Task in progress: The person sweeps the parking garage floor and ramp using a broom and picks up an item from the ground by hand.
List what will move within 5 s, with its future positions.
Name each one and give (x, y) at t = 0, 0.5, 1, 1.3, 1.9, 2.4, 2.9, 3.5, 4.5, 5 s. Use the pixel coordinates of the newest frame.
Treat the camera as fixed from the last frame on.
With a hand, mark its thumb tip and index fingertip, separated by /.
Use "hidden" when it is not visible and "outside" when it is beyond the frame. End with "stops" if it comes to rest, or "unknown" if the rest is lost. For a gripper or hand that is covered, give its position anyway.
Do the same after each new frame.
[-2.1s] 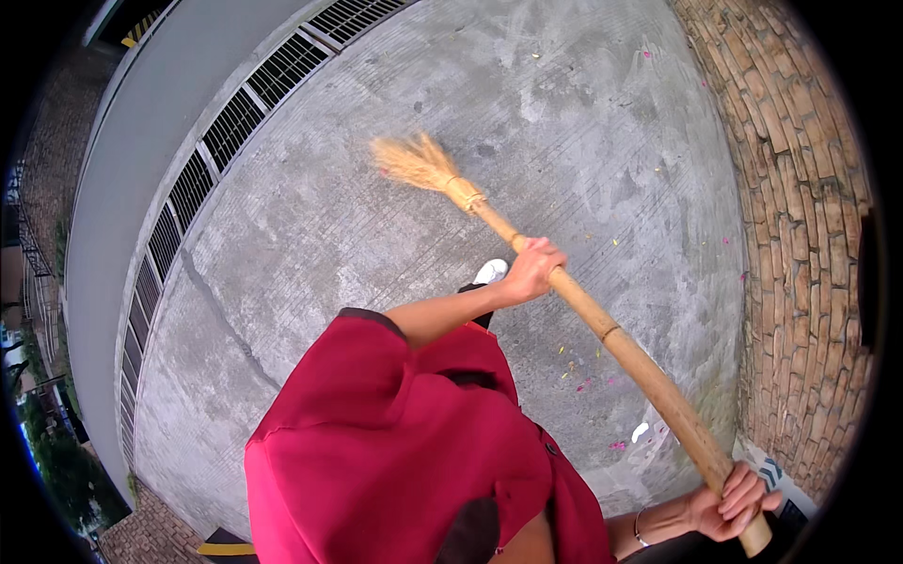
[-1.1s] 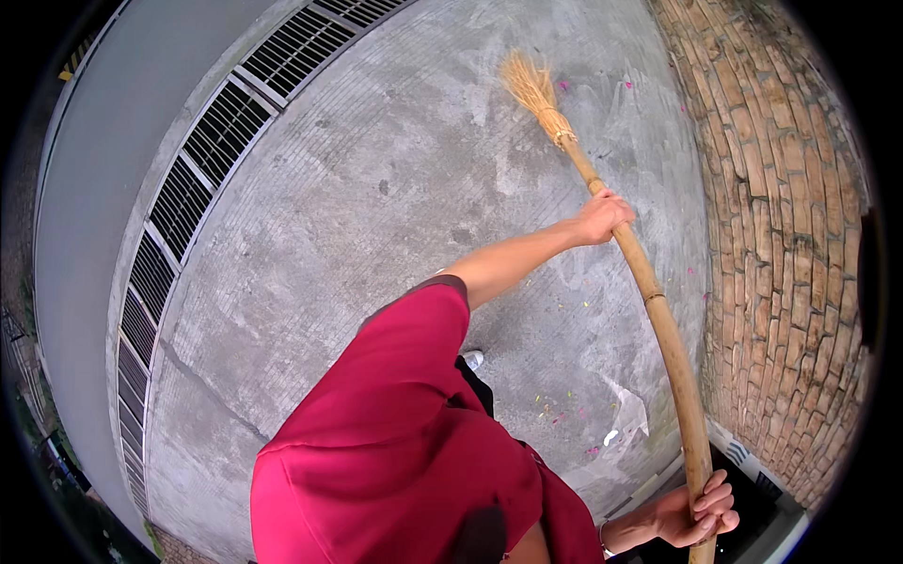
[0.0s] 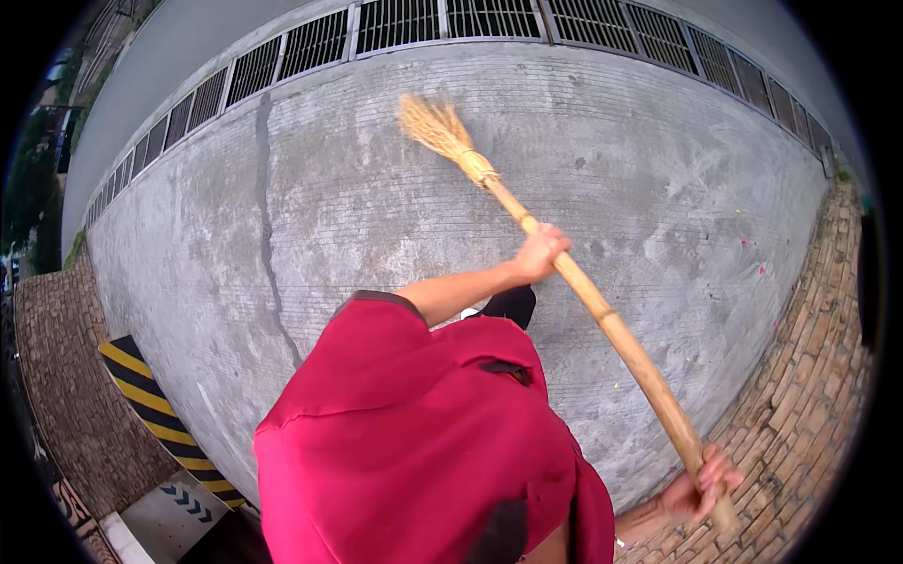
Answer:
bamboo straw broom: (576, 278) (679, 308) (708, 377) (699, 391) (636, 394) (588, 342) (486, 372) (570, 424) (433, 497) (455, 526)
left hand: (555, 259)/(557, 255) (649, 280)/(658, 281) (672, 352)/(676, 354) (667, 352)/(673, 357) (613, 355)/(617, 365) (564, 312)/(564, 321) (502, 355)/(501, 364) (583, 384)/(582, 386) (458, 470)/(452, 474) (472, 490)/(471, 494)
right hand: (701, 488)/(707, 490) outside (688, 554)/outside outside outside (216, 282)/(190, 268) (168, 254)/(174, 233) (388, 451)/(380, 454) (259, 502)/(257, 503) outside

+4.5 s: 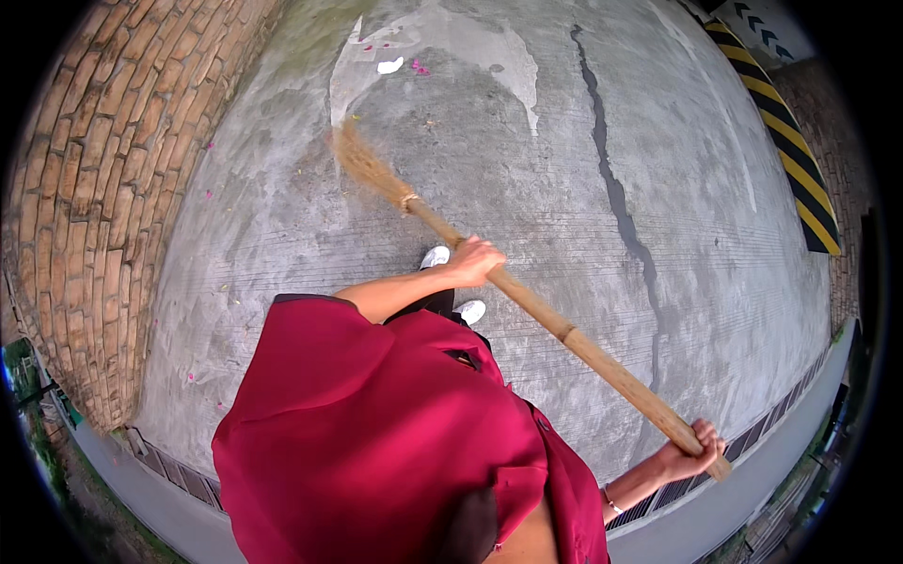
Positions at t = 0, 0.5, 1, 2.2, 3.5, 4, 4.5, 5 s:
bamboo straw broom: (525, 298) (486, 187) (543, 84) outside outside outside outside outside
white paper scrap: (391, 65) (391, 65) (391, 65) (391, 65) (391, 65) (391, 65) (254, 74) (216, 197)
left hand: (487, 273)/(494, 269) (460, 199)/(460, 194) (524, 104)/(525, 98) (508, 26)/(509, 22) (417, 6)/(418, 4) outside outside outside
right hand: (712, 437)/(711, 445) (715, 233)/(721, 236) (785, 146)/(787, 151) outside outside outside outside outside

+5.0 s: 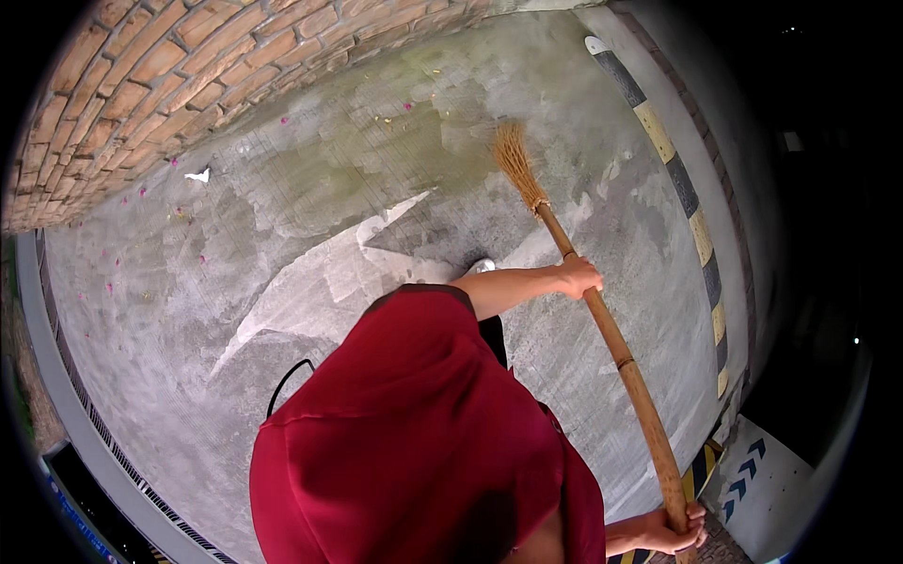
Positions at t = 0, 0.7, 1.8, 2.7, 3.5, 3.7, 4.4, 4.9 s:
bamboo straw broom: (604, 319) (602, 232) (574, 106) (177, 132) (98, 112) (87, 167) (60, 243) (49, 268)
left hand: (578, 297)/(582, 296) (561, 219)/(566, 216) (534, 124)/(537, 116) (192, 164)/(186, 160) (119, 137)/(112, 136) (120, 186)/(113, 189) (93, 254)/(88, 253) (74, 267)/(70, 264)
right hand: (701, 527)/(691, 534) (770, 367)/(770, 372) (830, 171)/(827, 183) outside unknown

